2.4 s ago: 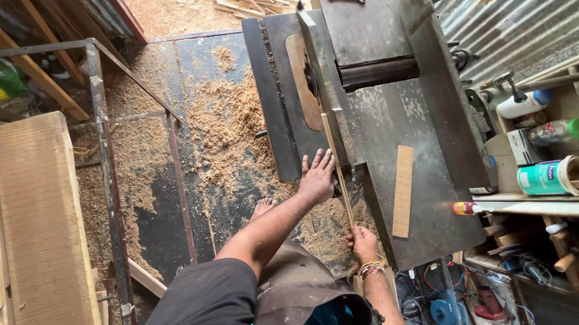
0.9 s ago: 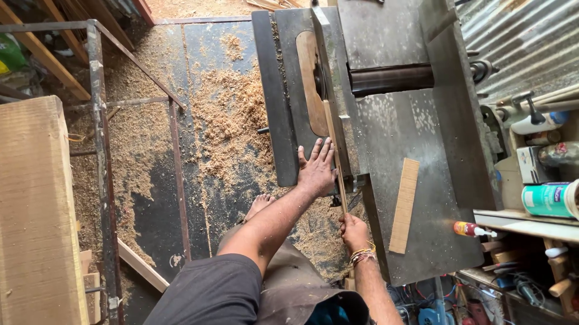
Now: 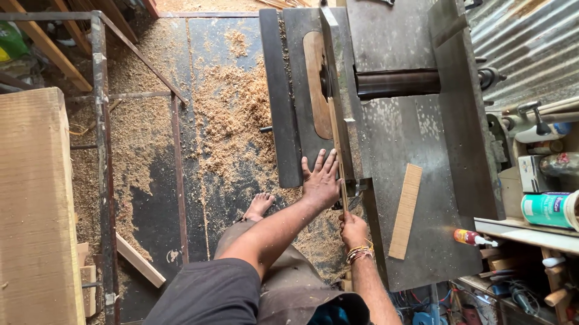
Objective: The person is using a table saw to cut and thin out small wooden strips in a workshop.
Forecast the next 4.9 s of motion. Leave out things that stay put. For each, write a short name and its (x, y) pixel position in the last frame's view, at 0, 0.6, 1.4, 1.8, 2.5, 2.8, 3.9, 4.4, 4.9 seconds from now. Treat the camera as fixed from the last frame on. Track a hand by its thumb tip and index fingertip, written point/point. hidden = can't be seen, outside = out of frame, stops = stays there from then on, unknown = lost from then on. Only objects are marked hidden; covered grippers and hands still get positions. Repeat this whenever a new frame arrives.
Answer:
thin wooden strip: (339, 158) (337, 146) (336, 139) (335, 135) (335, 130) (334, 127) (333, 122) stops
left hand: (341, 179)/(335, 158) (338, 167)/(334, 146) (336, 157)/(332, 140) (340, 176)/(334, 153) (340, 169)/(334, 147) (339, 164)/(334, 144) (342, 177)/(335, 153) (336, 178)/(334, 155) (337, 172)/(335, 152)
right hand: (346, 212)/(339, 219) (345, 202)/(343, 207) (346, 205)/(344, 192) (341, 200)/(342, 190) (345, 203)/(346, 188) (346, 207)/(345, 186) (346, 200)/(343, 181) (342, 195)/(342, 195) (339, 193)/(340, 184)

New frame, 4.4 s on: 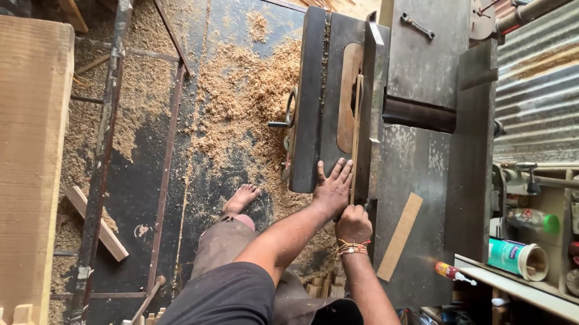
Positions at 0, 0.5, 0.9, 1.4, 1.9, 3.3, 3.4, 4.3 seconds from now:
thin wooden strip: (356, 140) (355, 135) (356, 132) (356, 128) (355, 127) (355, 118) stops
left hand: (347, 193)/(350, 169) (348, 187)/(350, 166) (346, 185)/(350, 164) (347, 183)/(350, 161) (348, 181)/(351, 159) (349, 175)/(355, 156) (348, 175)/(355, 156) (347, 168)/(355, 151)
right hand: (350, 211)/(350, 210) (348, 208)/(350, 199) (348, 197)/(348, 198) (349, 195)/(349, 194) (349, 193)/(352, 190) (347, 185)/(347, 190) (345, 184)/(347, 188) (344, 179)/(347, 183)

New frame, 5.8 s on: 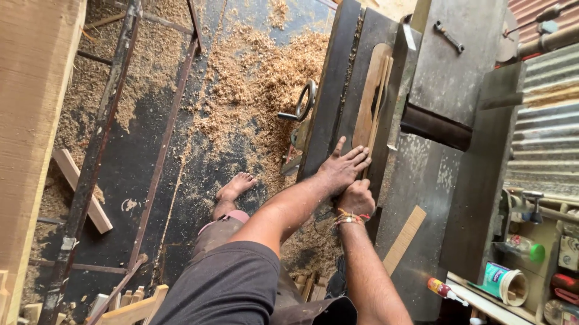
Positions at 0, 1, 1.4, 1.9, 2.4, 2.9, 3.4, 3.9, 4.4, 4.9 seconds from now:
thin wooden strip: (375, 117) (367, 156) (363, 176) (324, 272) (299, 295) (265, 259) (235, 258) (235, 304) (230, 288) outside
left hand: (357, 175)/(369, 158) (349, 213)/(362, 188) (348, 242)/(358, 210) (332, 239)/(333, 233) (309, 275)/(310, 275) (247, 243)/(256, 239) (181, 232)/(185, 238) (195, 270)/(194, 273) (220, 280)/(228, 282) outside
right hand: (357, 184)/(357, 189) (350, 218)/(365, 220) (349, 240)/(353, 236) outside outside (274, 324)/(276, 315) (281, 307)/(282, 304) unknown

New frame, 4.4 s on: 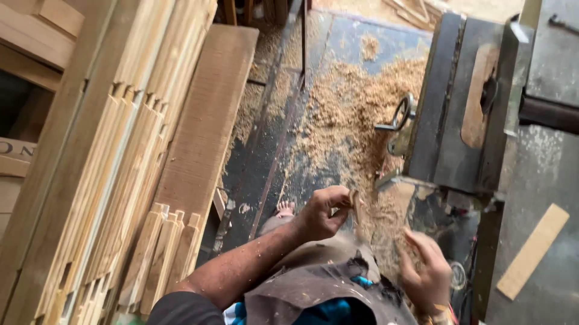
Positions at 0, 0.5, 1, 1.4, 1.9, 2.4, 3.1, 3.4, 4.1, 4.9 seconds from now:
thin wooden strip: (356, 212) (348, 230) (316, 235) (314, 237) (299, 238) (290, 248) (237, 252) (225, 252) (259, 251) (290, 237)
left hand: (348, 205)/(355, 206) (338, 230)/(345, 224) (331, 229)/(341, 224) (339, 232)/(345, 225) (343, 245)/(348, 239) (297, 245)/(305, 237) (210, 270)/(219, 260) (200, 270)/(208, 260) (253, 260)/(238, 261) (281, 218)/(293, 220)
right hand: (402, 252)/(408, 234) (362, 236)/(363, 225) (375, 224)/(372, 215) (380, 219)/(374, 211) (380, 227)/(375, 220) (373, 230)/(369, 224) (319, 211)/(315, 201) (307, 211)/(303, 204) (263, 251)/(273, 243) (298, 189)/(296, 198)

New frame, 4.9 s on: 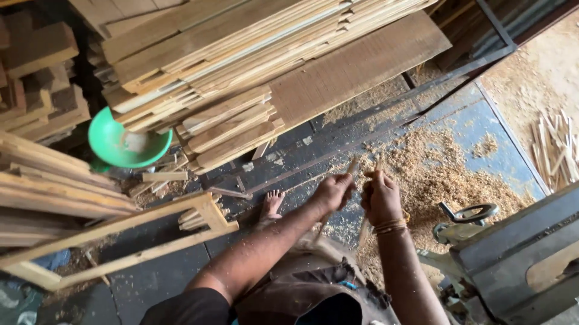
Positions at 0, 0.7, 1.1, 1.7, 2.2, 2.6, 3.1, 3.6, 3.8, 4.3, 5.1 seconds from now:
thin wooden strip: (337, 194) (299, 206) (284, 199) (269, 198) (277, 204) (283, 218) (281, 209) (294, 200) (279, 196) (240, 202) (204, 220)
thin wooden offcut sticks: (370, 203) (302, 214) (242, 207) (232, 207) (286, 219) (333, 220) (354, 200) (381, 174) (381, 174) hidden hidden
left hand: (347, 175)/(349, 187) (307, 188)/(318, 180) (290, 174)/(302, 179) (274, 179)/(288, 171) (277, 181)/(287, 174) (278, 199)/(285, 189) (284, 205)/(290, 200) (292, 208)/(302, 202) (278, 207)/(284, 188) (247, 199)/(248, 192) (221, 232)/(216, 228)
right hand: (380, 168)/(367, 174) (333, 191)/(326, 184) (298, 182)/(293, 178) (288, 183)/(297, 177) (330, 189)/(324, 185) (361, 183)/(344, 182) (432, 175)/(448, 170) (317, 178)/(317, 178) (314, 179)/(309, 179) (287, 184)/(284, 180) (231, 212)/(224, 197)

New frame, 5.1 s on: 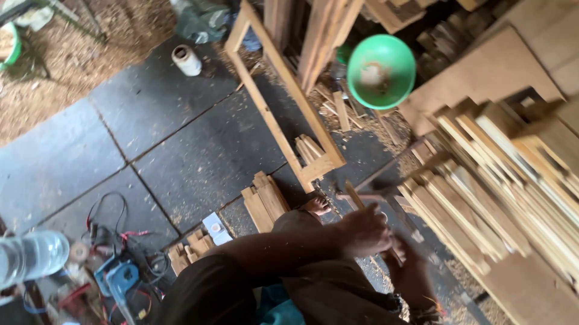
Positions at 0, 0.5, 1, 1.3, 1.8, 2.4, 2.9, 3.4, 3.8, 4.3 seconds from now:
thin wooden strip: (373, 221) (318, 159) (308, 146) (302, 153) (286, 111) hidden hidden hidden hidden hidden
left hand: (371, 247)/(372, 240) (331, 172)/(331, 170) (319, 155)/(322, 156) (313, 162)/(318, 163) (294, 124)/(279, 128) (333, 216)/(346, 207) outside outside outside outside
right hand: (388, 248)/(402, 238) (336, 187)/(336, 174) (321, 165)/(321, 166) (316, 174)/(316, 165) (346, 202)/(349, 197) (378, 266)/(382, 261) outside outside outside outside

